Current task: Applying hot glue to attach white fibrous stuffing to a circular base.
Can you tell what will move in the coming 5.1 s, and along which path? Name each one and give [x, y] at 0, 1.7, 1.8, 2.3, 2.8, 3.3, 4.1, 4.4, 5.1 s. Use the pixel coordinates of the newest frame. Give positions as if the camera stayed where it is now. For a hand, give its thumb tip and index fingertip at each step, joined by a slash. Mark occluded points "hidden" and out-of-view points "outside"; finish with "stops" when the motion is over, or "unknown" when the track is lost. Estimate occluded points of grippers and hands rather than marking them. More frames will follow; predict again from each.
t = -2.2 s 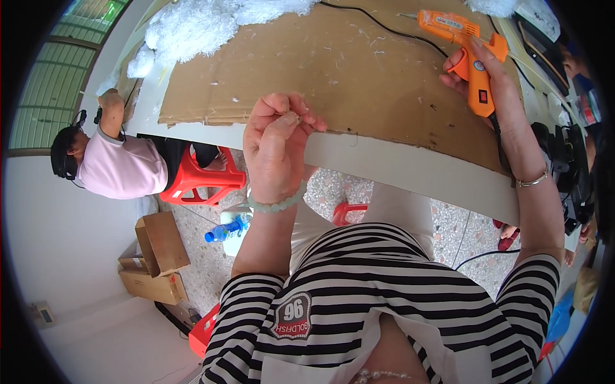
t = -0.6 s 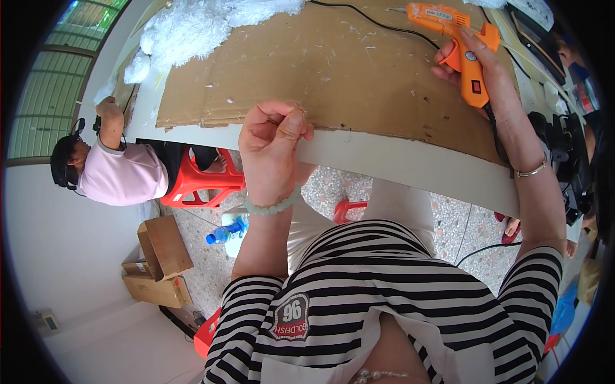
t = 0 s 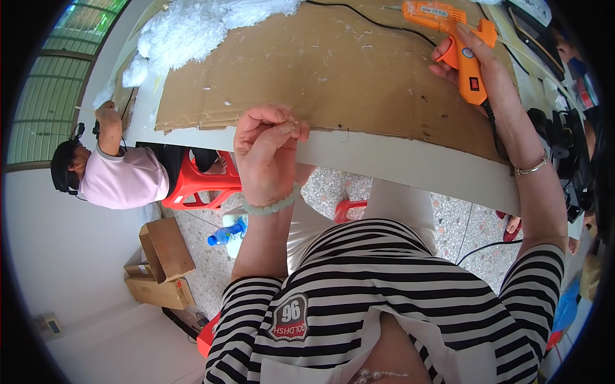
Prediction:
orange hot glue gun: [459, 38] [455, 40] [457, 41] [456, 38] [456, 40] [463, 31] [472, 26] [478, 30] [473, 27]
white furry fabric piece: hidden hidden hidden hidden outside [271, 10] [373, 86] [381, 88] [331, 74]
left hand: [285, 128]/[278, 118] outside/[237, 1] outside outside outside outside [349, 131]/[351, 103] [337, 84]/[323, 76] [287, 69]/[280, 42]
right hand: [460, 26]/[442, 51] [458, 21]/[438, 46] [458, 23]/[439, 46] [454, 21]/[435, 43] [453, 25]/[432, 36] [460, 16]/[441, 29] [471, 14]/[456, 20] [481, 20]/[464, 22] [478, 16]/[459, 21]

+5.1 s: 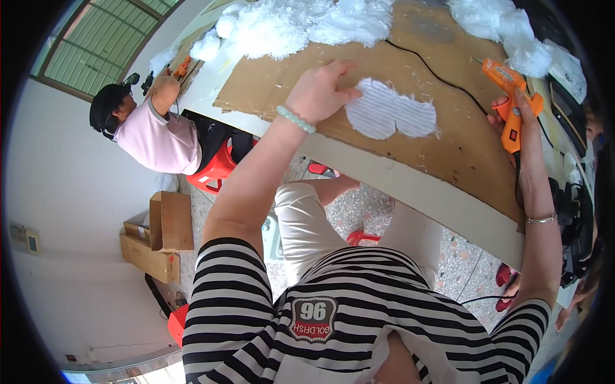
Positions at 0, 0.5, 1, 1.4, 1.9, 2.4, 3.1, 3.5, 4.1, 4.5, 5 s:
translucent mesh strip: hidden hidden hidden hidden hidden hidden [389, 69] [398, 102] hidden hidden hidden
left hand: [356, 94]/[356, 69] [397, 164]/[408, 127] [399, 30]/[395, 20] [426, 29]/[417, 15] [433, 46]/[420, 28] [436, 47]/[442, 34] [346, 67]/[356, 47] [358, 114]/[371, 109] [352, 113]/[365, 107] [359, 120]/[367, 118] [355, 121]/[370, 115]
right hand: [520, 89]/[505, 90] [516, 91]/[501, 88] [511, 89]/[493, 92] [508, 87]/[488, 93] [504, 85]/[487, 92] [504, 86]/[488, 91] [532, 109]/[514, 104] [512, 89]/[499, 95] [509, 88]/[497, 94] [511, 92]/[494, 91] [511, 88]/[500, 94]

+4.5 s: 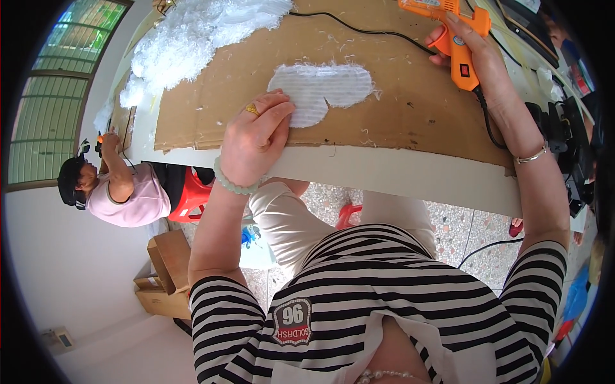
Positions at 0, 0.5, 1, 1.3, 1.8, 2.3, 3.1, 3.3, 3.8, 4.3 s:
orange hot glue gun: [455, 33] [456, 33] [456, 36] [456, 36] [454, 32] [453, 29] [443, 26] [423, 29] [426, 60] [425, 61]
left hand: [284, 113]/[290, 108] [281, 115]/[292, 103] [277, 119]/[292, 107] [274, 119]/[293, 105] [276, 118]/[293, 104] [284, 121]/[296, 105] [323, 123]/[320, 98] [354, 133]/[350, 106] [355, 135]/[354, 112] [356, 137]/[355, 112]
right hand: [452, 17]/[432, 22] [450, 13]/[438, 23] [446, 14]/[437, 29] [446, 12]/[435, 26] [447, 12]/[436, 24] [454, 16]/[434, 20] [447, 9]/[425, 35] [425, 12]/[408, 41] [424, 69]/[418, 69] [424, 77]/[419, 69]

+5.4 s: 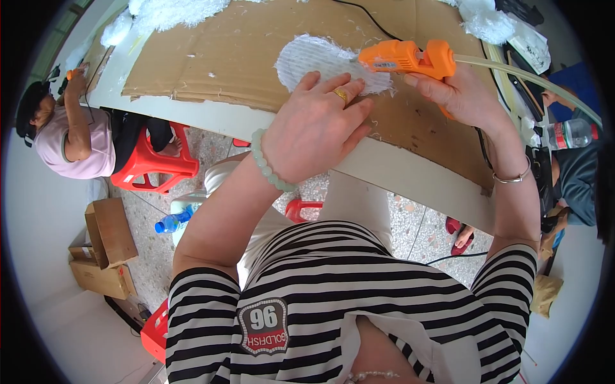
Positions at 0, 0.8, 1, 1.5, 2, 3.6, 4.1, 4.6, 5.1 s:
orange hot glue gun: [413, 63] [376, 36] [371, 32] [357, 26] [360, 24] [354, 28] [345, 31] [392, 15] [425, 60]
right hand: [409, 81]/[410, 72] [370, 57]/[379, 48] [364, 52]/[377, 47] [352, 46]/[362, 40] [354, 45]/[362, 41] [348, 44]/[358, 44] [338, 48]/[356, 52] [375, 27]/[382, 33] [432, 40]/[403, 50]

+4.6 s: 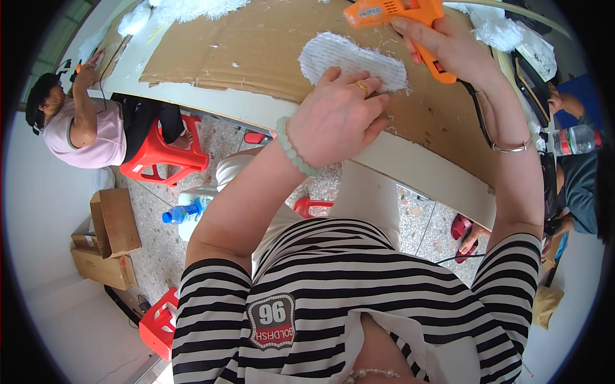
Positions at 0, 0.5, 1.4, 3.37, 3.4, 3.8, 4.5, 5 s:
orange hot glue gun: [408, 19] [438, 62] [435, 65] [429, 48] [431, 49] [424, 46] [413, 43] [414, 48]
left hand: [380, 121]/[380, 104] [374, 112]/[384, 94] [360, 50]/[359, 48] [345, 46]/[360, 46] [343, 45]/[358, 45] [339, 53]/[358, 57] [323, 29]/[343, 36] [313, 50]/[342, 52]
right hand: [393, 30]/[399, 36] [444, 43]/[418, 52] [445, 50]/[414, 59] [424, 22]/[407, 27] [425, 22]/[407, 28] [431, 13]/[410, 18] [411, 19]/[394, 18] [411, 19]/[393, 18]

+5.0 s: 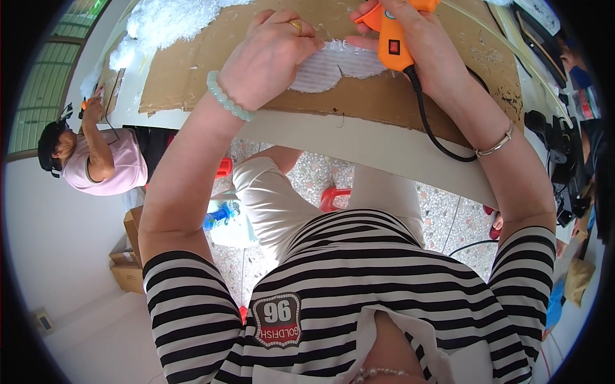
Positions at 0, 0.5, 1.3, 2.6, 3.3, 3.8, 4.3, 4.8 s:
orange hot glue gun: [393, 19] [365, 6] [352, 7] [344, 4] [352, 22] [348, 24] [347, 29] [351, 24]
left hand: [287, 48]/[317, 42] [262, 47]/[284, 27] [268, 46]/[296, 36] [312, 98]/[301, 77] [315, 102]/[304, 78] [315, 101]/[304, 81] stops
right hand: outside outside outside/[323, 2] [326, 4]/[333, 25] [344, 28]/[346, 28] [338, 38]/[343, 33] [342, 39]/[348, 39] [347, 41]/[358, 42]

